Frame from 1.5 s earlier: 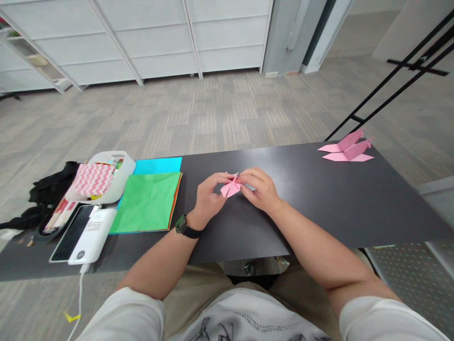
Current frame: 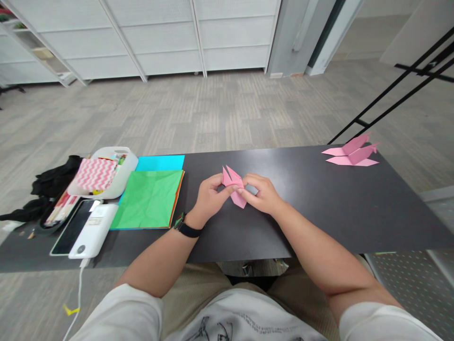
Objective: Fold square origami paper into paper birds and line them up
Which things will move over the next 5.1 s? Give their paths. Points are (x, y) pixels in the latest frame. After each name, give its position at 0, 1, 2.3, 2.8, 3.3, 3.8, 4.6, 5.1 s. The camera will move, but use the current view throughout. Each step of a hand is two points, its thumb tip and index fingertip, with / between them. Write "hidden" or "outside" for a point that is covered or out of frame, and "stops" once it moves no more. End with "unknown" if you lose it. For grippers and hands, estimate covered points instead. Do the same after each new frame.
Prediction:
pink origami paper bird: (235, 186) (238, 192) (242, 190) (244, 191) (245, 191) (247, 191) (240, 190) (240, 190)
left hand: (238, 186)/(236, 187) (237, 181)/(232, 188) (238, 191)/(241, 183) (241, 194)/(245, 191) (245, 206)/(248, 196) (245, 197)/(246, 196) (237, 190)/(237, 189) (238, 188)/(234, 190)
right hand: (239, 190)/(242, 194) (233, 191)/(245, 198) (243, 181)/(239, 171) (247, 184)/(240, 180) (252, 182)/(241, 179) (254, 182)/(241, 179) (241, 188)/(243, 190) (242, 186)/(245, 189)

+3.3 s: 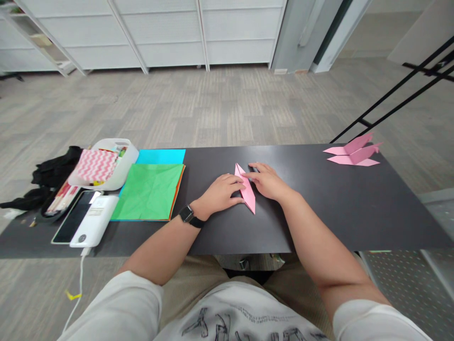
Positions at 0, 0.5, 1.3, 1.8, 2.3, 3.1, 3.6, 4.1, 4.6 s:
pink origami paper bird: (245, 187) (247, 187) (240, 185) (240, 185) (241, 184) (241, 185) (241, 185) (241, 183) (240, 172)
left hand: (244, 201)/(248, 192) (245, 192)/(246, 192) (237, 185)/(237, 185) (238, 184)/(234, 186) (239, 180)/(234, 184) (239, 181)/(243, 179) (237, 183)/(243, 177) (236, 183)/(238, 168) (237, 174)/(234, 173)
right hand: (253, 178)/(241, 175) (254, 178)/(242, 175) (241, 184)/(243, 185) (242, 182)/(245, 185) (243, 181)/(247, 181) (244, 181)/(242, 173) (244, 183)/(243, 172) (244, 177)/(245, 176) (245, 170)/(247, 171)

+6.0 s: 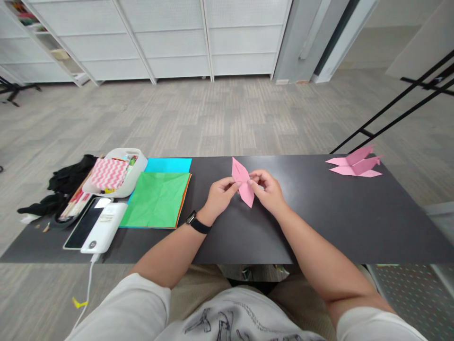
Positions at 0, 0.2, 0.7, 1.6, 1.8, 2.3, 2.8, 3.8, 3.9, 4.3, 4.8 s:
left hand: (241, 183)/(239, 189) (244, 185)/(243, 188) (240, 191)/(243, 175) (242, 186)/(238, 188) (242, 186)/(237, 187) (243, 186)/(235, 184) (244, 186)/(236, 194) (243, 188)/(235, 193) (243, 187)/(238, 190) (238, 183)/(237, 182) (242, 186)/(241, 184)
right hand: (248, 182)/(249, 178) (247, 184)/(247, 183) (249, 184)/(252, 183) (248, 186)/(250, 184) (248, 186)/(250, 185) (243, 189)/(249, 193) (244, 189)/(249, 195) (246, 188)/(253, 192) (247, 187)/(254, 192) (249, 186)/(252, 190) (251, 185)/(245, 186)

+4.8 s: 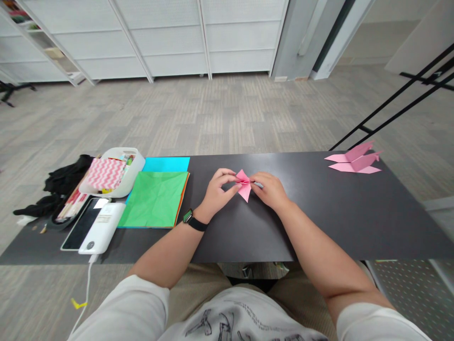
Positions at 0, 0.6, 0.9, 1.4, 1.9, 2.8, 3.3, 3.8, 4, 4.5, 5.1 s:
pink origami paper bird: (243, 184) (242, 188) (241, 188) (242, 188) (241, 192) (242, 190) (239, 190) (243, 199) stops
left hand: (240, 184)/(240, 182) (239, 187)/(238, 187) (239, 189)/(237, 190) (241, 188)/(239, 186) (240, 184)/(238, 186) (239, 192)/(240, 188) (239, 186)/(238, 189) (246, 194)/(242, 195) (247, 195)/(240, 198) (247, 192)/(241, 197) (246, 189)/(240, 193)
right hand: (249, 183)/(244, 184) (244, 187)/(244, 188) (244, 187)/(244, 186) (245, 188)/(246, 188) (244, 192)/(246, 193) (246, 191)/(246, 191) (252, 184)/(246, 181) (249, 184)/(246, 179) (249, 186)/(247, 178) (251, 184)/(253, 180) (251, 184)/(249, 184)

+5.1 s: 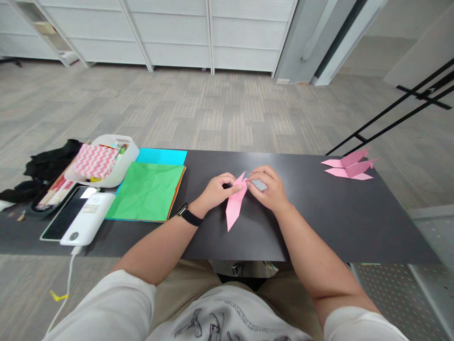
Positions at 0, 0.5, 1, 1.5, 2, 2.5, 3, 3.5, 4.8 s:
pink origami paper bird: (236, 196) (235, 194) (230, 190) (230, 188) (233, 189) (236, 193) (240, 189) (240, 187) (242, 192)
right hand: (248, 182)/(247, 182) (245, 185)/(242, 187) (244, 186)/(244, 185) (245, 185)/(243, 187) (236, 191)/(236, 189) (235, 191)/(238, 193) (240, 188)/(242, 190) (242, 188)/(241, 183) (247, 192)/(246, 193)

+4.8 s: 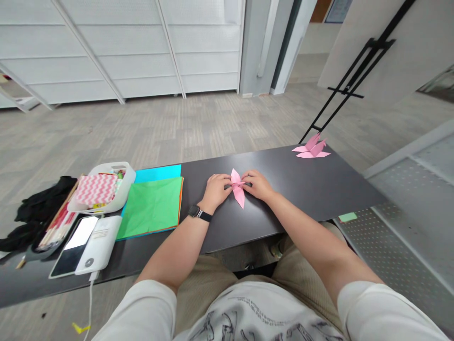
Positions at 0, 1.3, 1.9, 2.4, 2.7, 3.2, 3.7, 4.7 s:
pink origami paper bird: (237, 186) (330, 171) (322, 162) (319, 159) stops
right hand: (240, 185)/(240, 186) (334, 175)/(333, 175) (324, 167)/(324, 167) (322, 164)/(322, 164) (322, 164)/(323, 164) (322, 164)/(322, 164) (322, 165)/(323, 164) (301, 172)/(299, 175)

